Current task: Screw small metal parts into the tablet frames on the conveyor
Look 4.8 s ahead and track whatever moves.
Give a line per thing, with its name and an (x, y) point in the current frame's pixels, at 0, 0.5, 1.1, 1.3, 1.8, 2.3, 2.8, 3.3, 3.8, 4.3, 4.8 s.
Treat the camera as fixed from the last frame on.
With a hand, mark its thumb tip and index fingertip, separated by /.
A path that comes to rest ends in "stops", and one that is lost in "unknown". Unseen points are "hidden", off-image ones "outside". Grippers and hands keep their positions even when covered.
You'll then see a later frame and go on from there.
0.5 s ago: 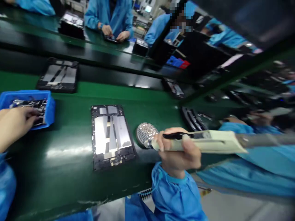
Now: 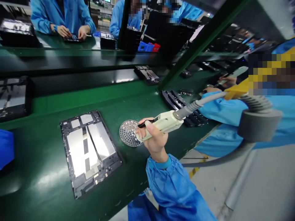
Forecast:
cream electric screwdriver: (162, 125) (159, 123) (139, 118) (104, 108) (51, 100) (53, 99) (54, 101) (45, 101) (154, 105) (156, 116) (154, 116)
black tablet frame with silver panels: (90, 151) (90, 151) (90, 151) (90, 151) (90, 151) (90, 151) (90, 151) (90, 151) (92, 144) (65, 88) (56, 88)
small metal strip: hidden (55, 127) (70, 123) (72, 122) (72, 123) (73, 123) (70, 123) hidden hidden hidden hidden
right hand: (144, 122)/(141, 124) (141, 121)/(139, 125) (122, 117)/(116, 119) (82, 111)/(87, 115) (29, 102)/(42, 109) (33, 100)/(43, 108) (32, 103)/(48, 109) (7, 99)/(37, 107) (132, 106)/(129, 110) (140, 114)/(141, 123) (139, 114)/(142, 123)

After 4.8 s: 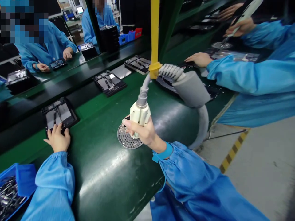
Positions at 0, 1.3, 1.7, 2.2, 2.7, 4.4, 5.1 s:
cream electric screwdriver: (139, 117) (151, 116) (158, 117) (102, 187) (77, 196) (135, 120) (135, 121)
black tablet frame with silver panels: (59, 115) (11, 153) stops
black tablet frame with silver panels: (109, 82) hidden (80, 113) (93, 163) (95, 164) stops
small metal strip: hidden hidden hidden hidden hidden (59, 158) (63, 154)
right hand: (122, 121)/(131, 127) (139, 119)/(134, 120) (140, 118)/(137, 120) (93, 191)/(89, 184) (68, 203)/(76, 194) (114, 125)/(123, 131) (113, 126)/(122, 133)

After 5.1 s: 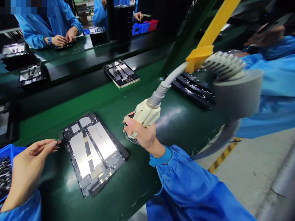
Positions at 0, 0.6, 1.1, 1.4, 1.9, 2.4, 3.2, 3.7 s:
cream electric screwdriver: (145, 116) (100, 114) (35, 111) (39, 113) (29, 113) (148, 85) (247, 17) (159, 108)
black tablet frame with silver panels: (93, 153) (93, 153) (93, 153) (93, 153) (93, 153) (102, 145) (44, 108) (44, 108)
black tablet frame with silver panels: (121, 73) (121, 73) (121, 73) (121, 73) (121, 73) (121, 73) (93, 88) (91, 87)
small metal strip: (60, 140) (67, 131) (73, 130) (73, 129) (71, 129) hidden hidden hidden
left hand: (56, 143)/(54, 142) (65, 131)/(66, 132) (70, 131)/(74, 131) (71, 131)/(75, 131) (69, 131)/(74, 131) (113, 175)/(111, 158) (83, 99)/(78, 96) (83, 86)/(79, 87)
right hand: (121, 118)/(129, 126) (84, 113)/(86, 119) (15, 117)/(31, 121) (19, 120)/(35, 123) (6, 117)/(25, 121) (123, 83)/(116, 99) (202, 19)/(178, 54) (138, 107)/(136, 111)

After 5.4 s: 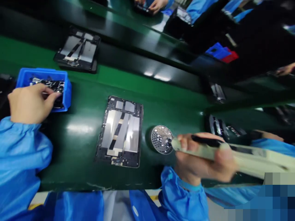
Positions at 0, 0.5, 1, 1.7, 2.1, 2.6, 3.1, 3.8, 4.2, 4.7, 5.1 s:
cream electric screwdriver: (240, 158) (145, 186) (144, 186) (234, 145) (221, 140) (216, 137) (231, 144) (225, 139) (233, 142) (238, 145) (248, 151)
small metal strip: hidden (61, 88) (89, 102) (125, 120) (119, 107) (115, 107) (119, 106) (156, 126) (160, 126) (161, 128) (158, 127)
left hand: (56, 96)/(50, 94) (55, 84)/(50, 90) (128, 136)/(131, 138) (127, 121)/(121, 117) (117, 105)/(113, 106) (114, 105)/(109, 104) (119, 105)/(115, 107) (152, 128)/(152, 131) (156, 129)/(154, 130) (157, 129)/(156, 134) (156, 134)/(160, 129)
right hand: (218, 149)/(198, 138) (139, 193)/(122, 171) (132, 191)/(119, 171) (221, 135)/(202, 129) (205, 129)/(192, 126) (201, 127)/(189, 127) (221, 134)/(200, 130) (216, 126)/(197, 125) (224, 128)/(204, 122) (231, 131)/(206, 127) (240, 137)/(213, 131)

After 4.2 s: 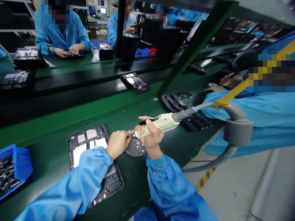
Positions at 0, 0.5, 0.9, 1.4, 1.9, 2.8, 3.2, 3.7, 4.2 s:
cream electric screwdriver: (159, 125) (162, 125) (167, 127) (167, 128) (165, 128) (76, 120) (64, 119) (62, 121) (87, 123)
small metal strip: (131, 134) (131, 136) (127, 137) (122, 139) (116, 142) (83, 136) (82, 135) (81, 135) hidden
left hand: (129, 138)/(129, 140) (129, 138)/(131, 143) (131, 144)/(132, 137) (131, 139)/(135, 142) (114, 142)/(113, 143) (81, 135)/(80, 137) (81, 135)/(82, 135) (78, 136)/(82, 137) (91, 151)/(93, 144)
right hand: (147, 119)/(140, 119) (150, 119)/(144, 122) (156, 121)/(147, 123) (156, 123)/(147, 125) (158, 123)/(148, 124) (61, 121)/(66, 125) (50, 121)/(58, 125) (46, 126)/(56, 129) (70, 127)/(73, 127)

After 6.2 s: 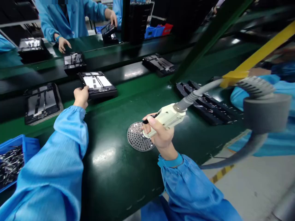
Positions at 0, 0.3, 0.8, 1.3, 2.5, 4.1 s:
cream electric screwdriver: (166, 118) (162, 120) (107, 195) (93, 198) (128, 206) (176, 125)
black tablet frame with silver panels: (98, 84) (92, 121) (101, 152) stops
left hand: (86, 88)/(85, 88) (78, 129)/(76, 124) (53, 162)/(57, 162) (45, 160)/(44, 157) (105, 152)/(110, 154) unknown
right hand: (147, 117)/(149, 118) (143, 119)/(146, 120) (102, 197)/(94, 180) (94, 199)/(89, 189) (105, 211)/(102, 193) (155, 125)/(151, 127)

